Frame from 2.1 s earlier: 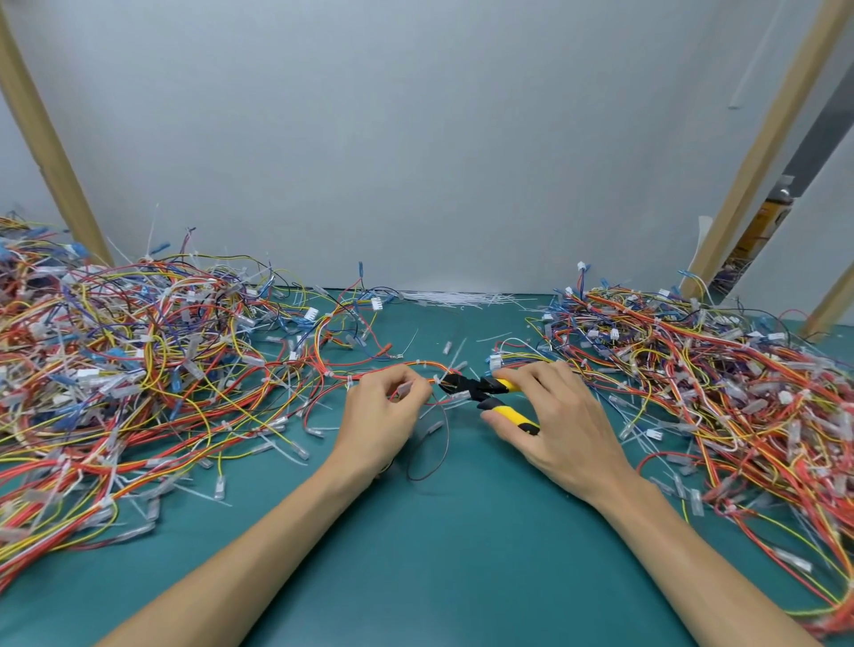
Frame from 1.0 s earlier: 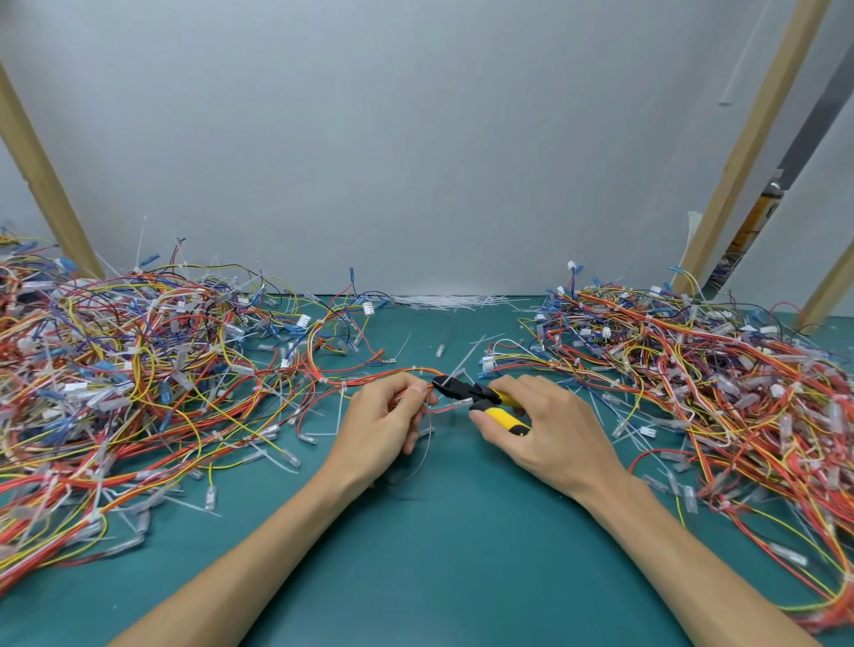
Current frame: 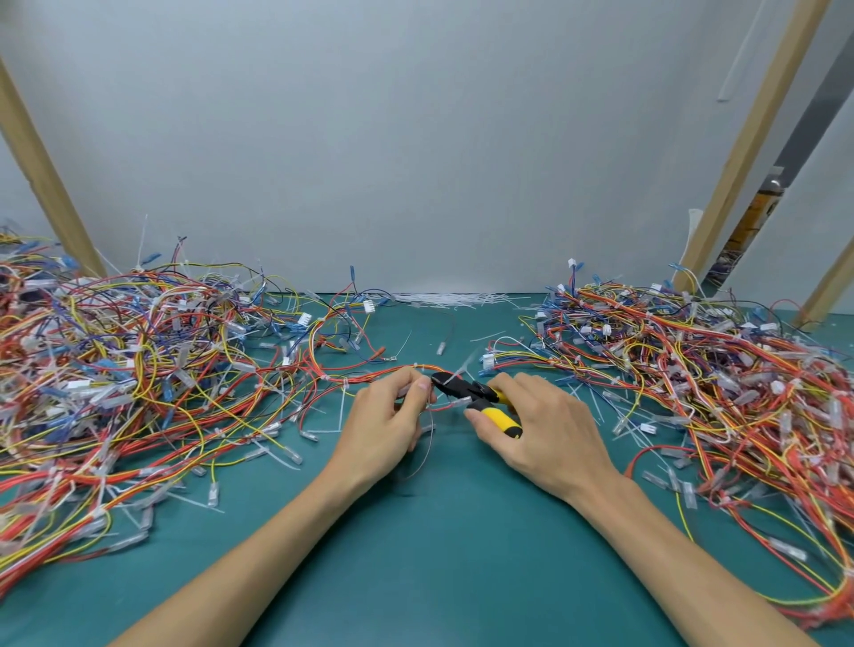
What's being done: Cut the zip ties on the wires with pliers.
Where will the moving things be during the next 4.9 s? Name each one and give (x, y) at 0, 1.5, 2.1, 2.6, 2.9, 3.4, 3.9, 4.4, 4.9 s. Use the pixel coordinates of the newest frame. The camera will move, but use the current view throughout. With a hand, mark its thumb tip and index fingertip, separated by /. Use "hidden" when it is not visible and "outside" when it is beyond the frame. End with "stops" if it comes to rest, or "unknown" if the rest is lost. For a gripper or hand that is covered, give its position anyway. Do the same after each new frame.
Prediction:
yellow-handled black pliers: (480, 399) (482, 399) (483, 399) (484, 398) (484, 399) (489, 400) (484, 403) (498, 383) (510, 382)
right hand: (470, 412)/(490, 402) (473, 410)/(493, 403) (474, 408)/(500, 415) (474, 407)/(498, 410) (475, 405)/(501, 412) (479, 407)/(506, 411) (472, 411)/(505, 420) (487, 393)/(509, 393) (499, 396)/(514, 378)

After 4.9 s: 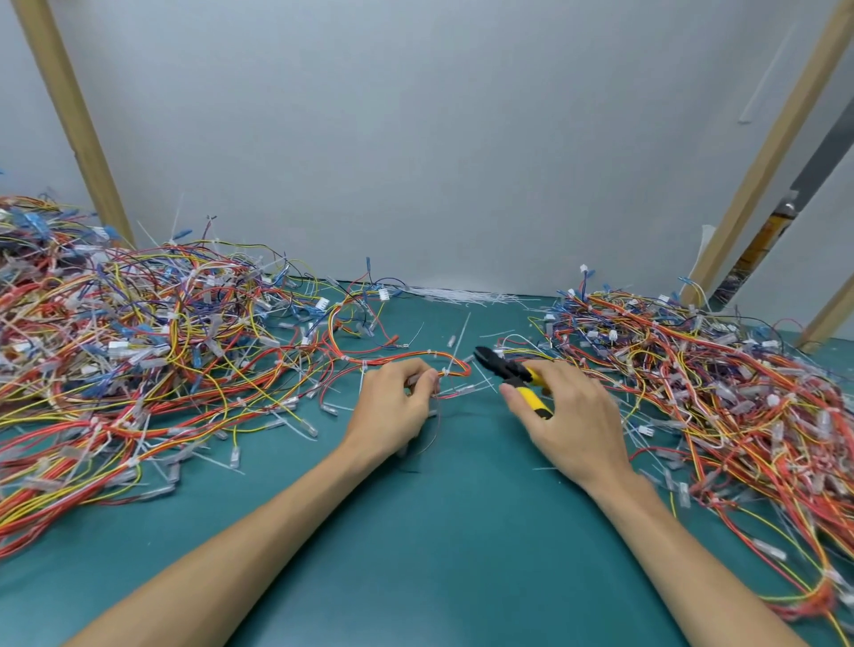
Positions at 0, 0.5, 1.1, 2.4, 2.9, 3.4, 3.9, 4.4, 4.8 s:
yellow-handled black pliers: (516, 376) (491, 393) (498, 388) (499, 396) (498, 392) (505, 396) stops
left hand: (429, 370)/(433, 394) (433, 374)/(438, 396) (432, 371)/(438, 386) (437, 372)/(444, 386) (439, 366)/(447, 384) (445, 370)/(449, 386) (444, 373)/(447, 389) (444, 376)/(445, 393) (446, 377)/(448, 398)
right hand: (505, 388)/(520, 373) (485, 407)/(508, 391) (489, 401)/(504, 384) (497, 417)/(517, 407) (505, 413)/(527, 408) (521, 418)/(536, 413) stops

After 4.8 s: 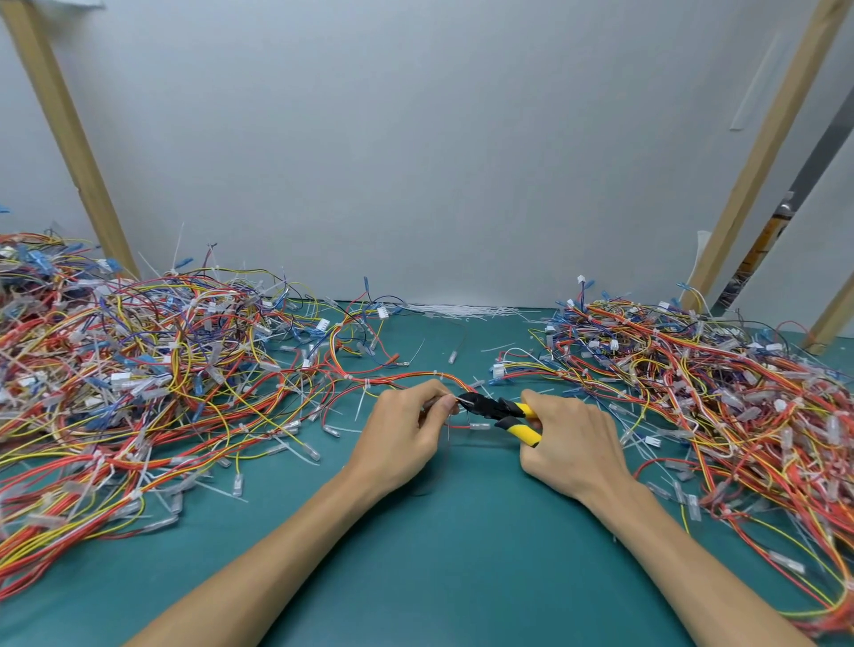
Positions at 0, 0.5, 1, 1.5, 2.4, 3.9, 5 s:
yellow-handled black pliers: (508, 415) (515, 405) (565, 372) (565, 374) (549, 383) (589, 373) (528, 328)
red and yellow wire harness with zip ties: (370, 380) (371, 380) (402, 379) (412, 404) (403, 419) (420, 413) (400, 465)
left hand: (448, 394)/(452, 415) (447, 394)/(448, 415) (485, 456)/(503, 454) (530, 500)/(515, 517) (380, 347)/(362, 352) (422, 349)/(418, 349) (402, 363)/(422, 358)
right hand: (525, 437)/(544, 431) (530, 433)/(544, 424) (551, 401)/(570, 374) (553, 403)/(567, 382) (543, 412)/(556, 386) (557, 376)/(569, 378) (482, 326)/(489, 336)

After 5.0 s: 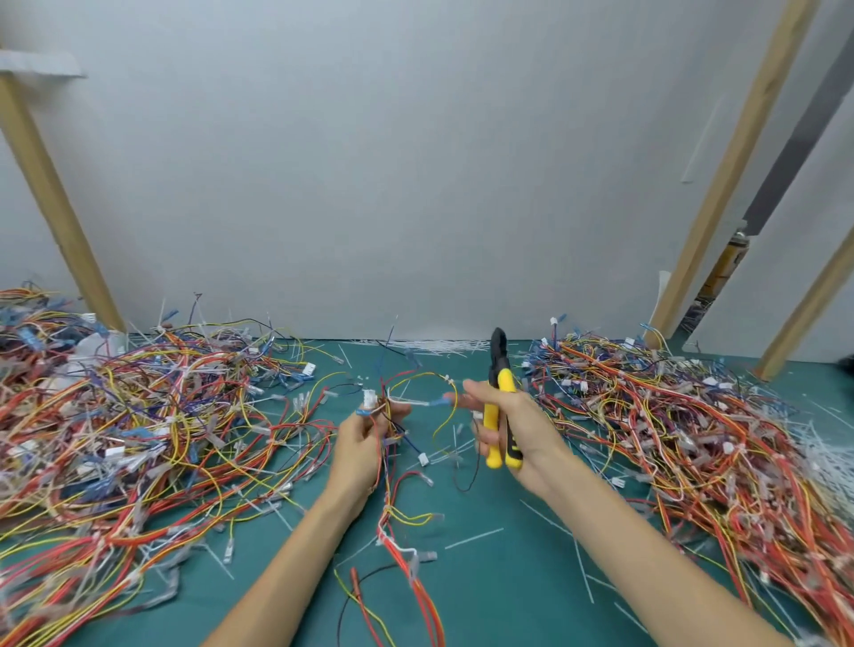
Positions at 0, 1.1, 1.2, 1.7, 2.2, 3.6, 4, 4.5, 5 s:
yellow-handled black pliers: (502, 391) (470, 376) (462, 379) (488, 363) (472, 414) (510, 421) (516, 413) (500, 413) (502, 407)
red and yellow wire harness with zip ties: (386, 518) (378, 492) (378, 495) (378, 494) (382, 505) (395, 493) (398, 503) (395, 501) (389, 497)
left hand: (386, 415)/(405, 411) (360, 410)/(369, 407) (361, 408)/(367, 406) (364, 410)/(368, 405) (379, 389)/(386, 393) (407, 407)/(409, 420) (419, 419)/(416, 411) (417, 416)/(419, 421) (392, 402)/(394, 401)
right hand: (460, 390)/(466, 397) (438, 384)/(446, 382) (435, 388)/(443, 389) (452, 370)/(470, 367) (460, 429)/(454, 414) (486, 433)/(484, 418) (486, 432)/(487, 414) (474, 433)/(481, 418) (484, 430)/(492, 419)

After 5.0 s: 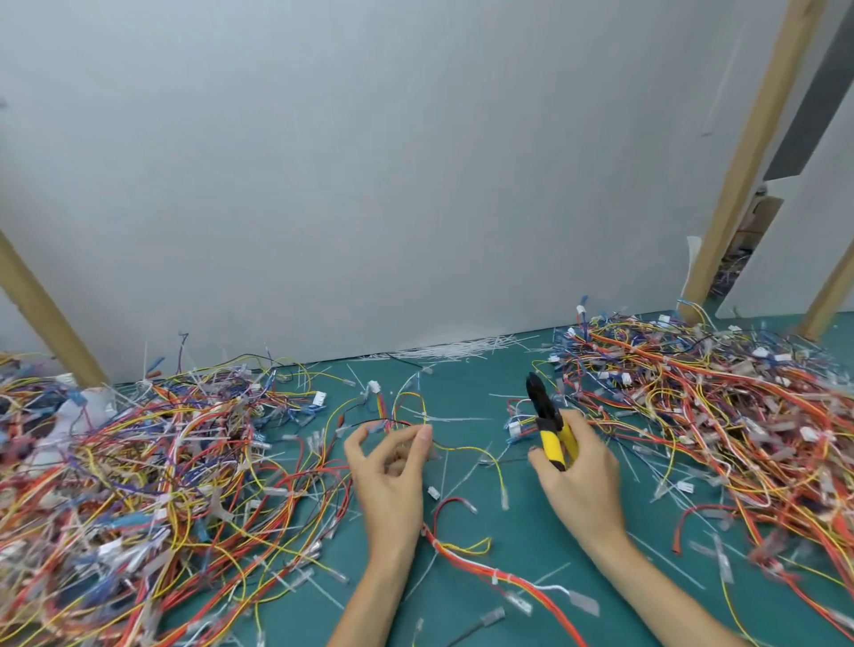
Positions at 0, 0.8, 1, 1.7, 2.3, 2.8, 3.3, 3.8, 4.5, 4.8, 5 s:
yellow-handled black pliers: (550, 423) (546, 425) (528, 435) (489, 458) (494, 459) (489, 447) (495, 453) stops
left hand: (423, 432)/(426, 431) (431, 442)/(435, 441) (432, 446)/(440, 450) (439, 446)/(444, 453) (448, 457)/(451, 457) (446, 450)/(456, 452) (451, 450)/(459, 461) (450, 458)/(458, 470) stops
right hand: (533, 452)/(542, 438) (526, 453)/(535, 434) (516, 459)/(521, 430) (499, 488)/(500, 440) (497, 494)/(497, 447) (499, 475)/(497, 442) (501, 485)/(517, 465) (498, 481)/(511, 457) (498, 477)/(511, 458) (497, 476)/(512, 459) (500, 474)/(516, 467)

